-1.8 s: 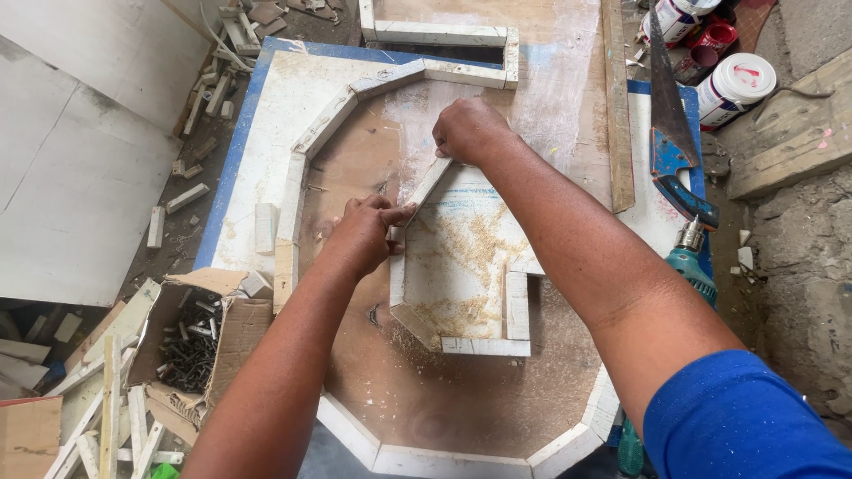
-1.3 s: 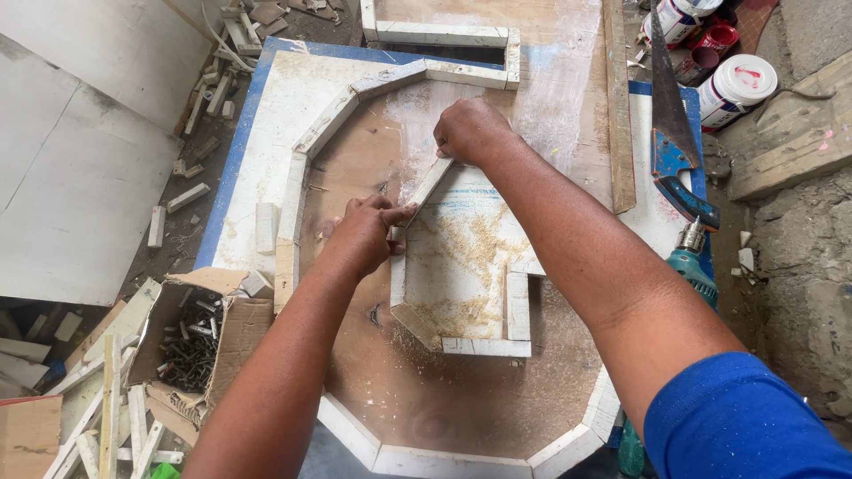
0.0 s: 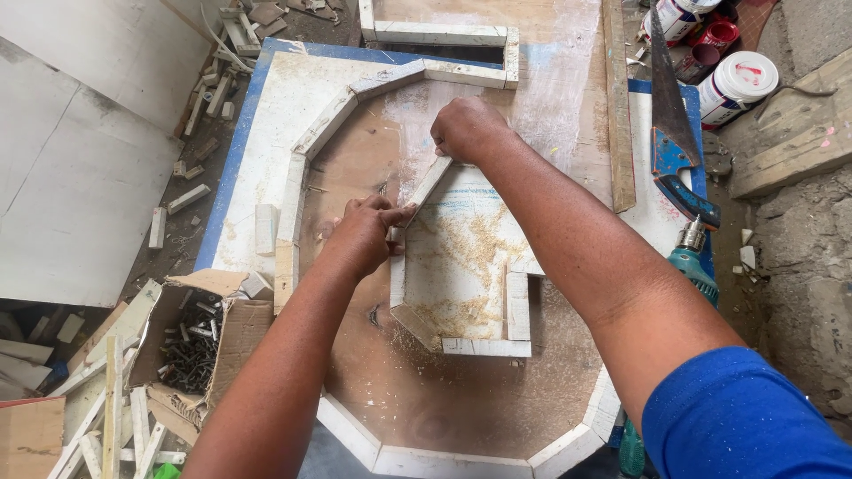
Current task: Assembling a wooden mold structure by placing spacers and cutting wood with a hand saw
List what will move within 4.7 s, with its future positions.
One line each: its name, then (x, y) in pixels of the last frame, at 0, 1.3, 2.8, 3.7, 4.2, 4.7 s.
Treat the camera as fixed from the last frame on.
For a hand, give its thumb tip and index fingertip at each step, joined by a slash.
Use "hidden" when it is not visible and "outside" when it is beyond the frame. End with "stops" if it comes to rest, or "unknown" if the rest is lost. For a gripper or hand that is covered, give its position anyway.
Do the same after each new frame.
hand saw with blue and orange handle: (670, 120) (670, 120) (670, 120) (670, 120) (626, 134) (576, 151)
long white wooden strip: (429, 181) (430, 182) (430, 179) (433, 157) (443, 160) (450, 157)
left hand: (399, 250)/(412, 217) (400, 249)/(413, 216) (402, 249)/(413, 217) (388, 238)/(391, 239) (391, 246)/(393, 249) (383, 243)/(409, 229)
right hand: (441, 149)/(440, 143) (443, 148)/(442, 144) (446, 156)/(443, 145) (556, 136)/(556, 114) unknown

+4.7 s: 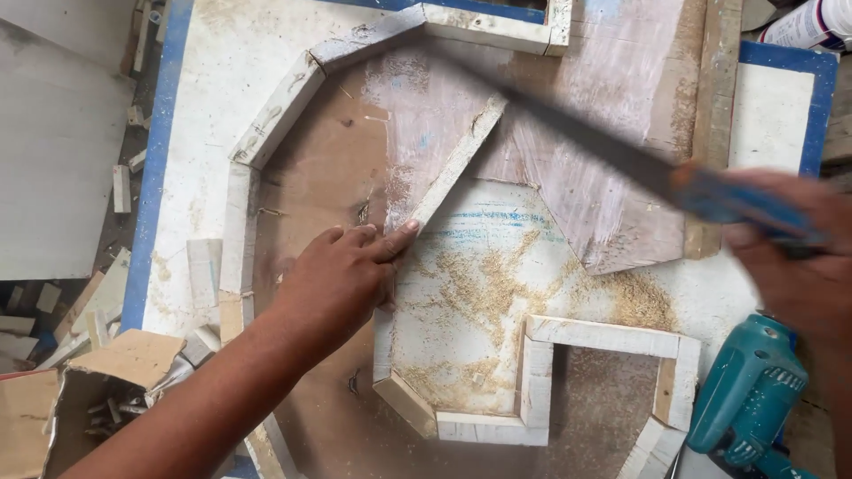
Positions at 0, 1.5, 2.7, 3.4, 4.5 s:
hand saw with blue and orange handle: (632, 162) (509, 179) stops
left hand: (361, 287)/(396, 266) (367, 283)/(396, 259) (368, 282)/(395, 260) (366, 286)/(402, 255) (361, 281)/(413, 245)
right hand: (698, 224)/(699, 186) (631, 208)/(632, 176) (631, 211)/(630, 179) (640, 208)/(639, 176) (638, 211)/(633, 178)

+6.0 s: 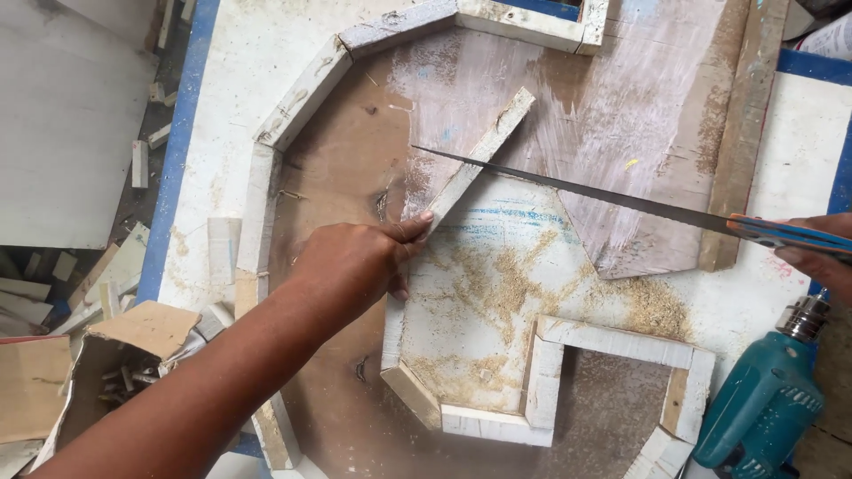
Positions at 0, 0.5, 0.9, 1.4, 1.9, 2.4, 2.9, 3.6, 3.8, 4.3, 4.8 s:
hand saw with blue and orange handle: (646, 206) (650, 204) (715, 203) (693, 273) (582, 321) (550, 336) (541, 348) (476, 369) (476, 353) (476, 349) (483, 347)
long white wooden strip: (477, 158) (477, 159) (475, 165) (476, 163) (469, 170) (469, 171) (462, 176) stops
left hand: (408, 262)/(423, 261) (391, 268)/(425, 250) (395, 282)/(422, 254) (403, 292)/(427, 242) (405, 290)/(429, 242) (401, 289)/(429, 239) (400, 291)/(401, 214) (398, 287)/(390, 261) (394, 288)/(389, 261) (391, 292)/(390, 270) (394, 293)/(394, 287)
right hand: (780, 248)/(777, 218) (783, 259)/(780, 235) (830, 294)/(823, 309) (820, 423)/(794, 445) outside outside/(596, 476) outside outside/(560, 454) outside/(564, 433) outside/(563, 428) (580, 473)/(576, 417)

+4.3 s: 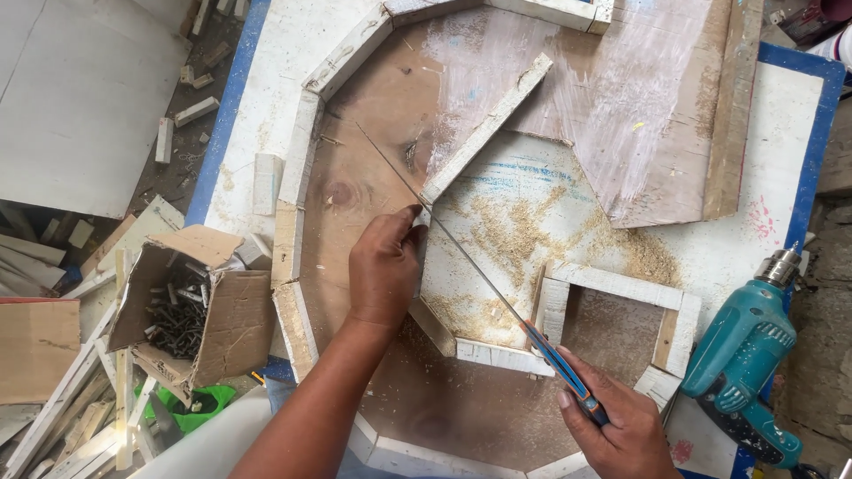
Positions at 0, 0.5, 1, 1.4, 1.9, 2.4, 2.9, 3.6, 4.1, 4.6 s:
hand saw with blue and orange handle: (490, 285) (498, 281) (503, 265) (504, 264) (500, 254) (502, 252) (509, 252) (546, 269) (508, 248) (517, 214)
left hand: (418, 225)/(419, 205) (422, 224)/(422, 221) (422, 226)/(421, 224) (428, 228)/(421, 228) (427, 226)/(421, 227) (426, 226)/(421, 226) (426, 227)/(420, 232) (426, 227)/(423, 220) (427, 231)/(421, 220) (426, 234)/(429, 199)
right hand: (562, 399)/(567, 351) (582, 388)/(580, 338) (611, 363)/(606, 318) (612, 360)/(605, 316) (610, 337)/(598, 295) (615, 331)/(601, 290) (616, 321)/(596, 280) (668, 344)/(646, 299) (619, 320)/(602, 277) (628, 277)/(619, 239)

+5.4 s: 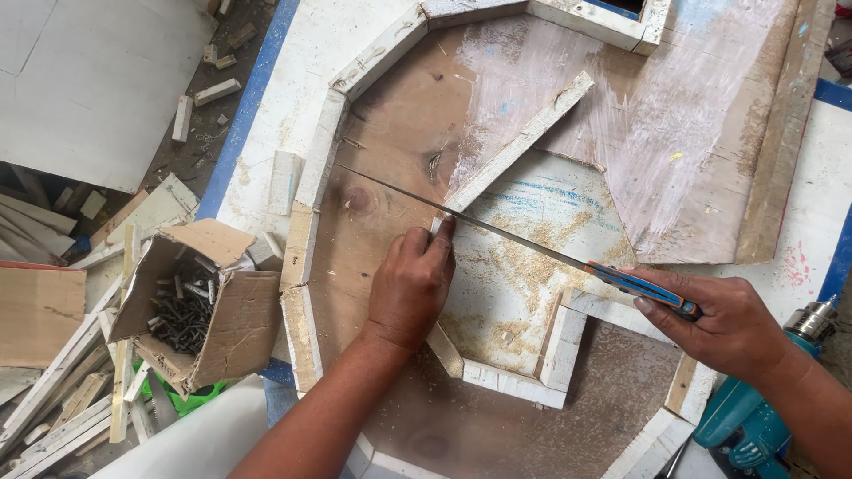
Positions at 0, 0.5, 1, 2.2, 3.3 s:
left hand: (443, 247)/(449, 215) (445, 246)/(434, 219) (446, 247)/(434, 227) (444, 247)/(449, 214) (444, 247)/(448, 213)

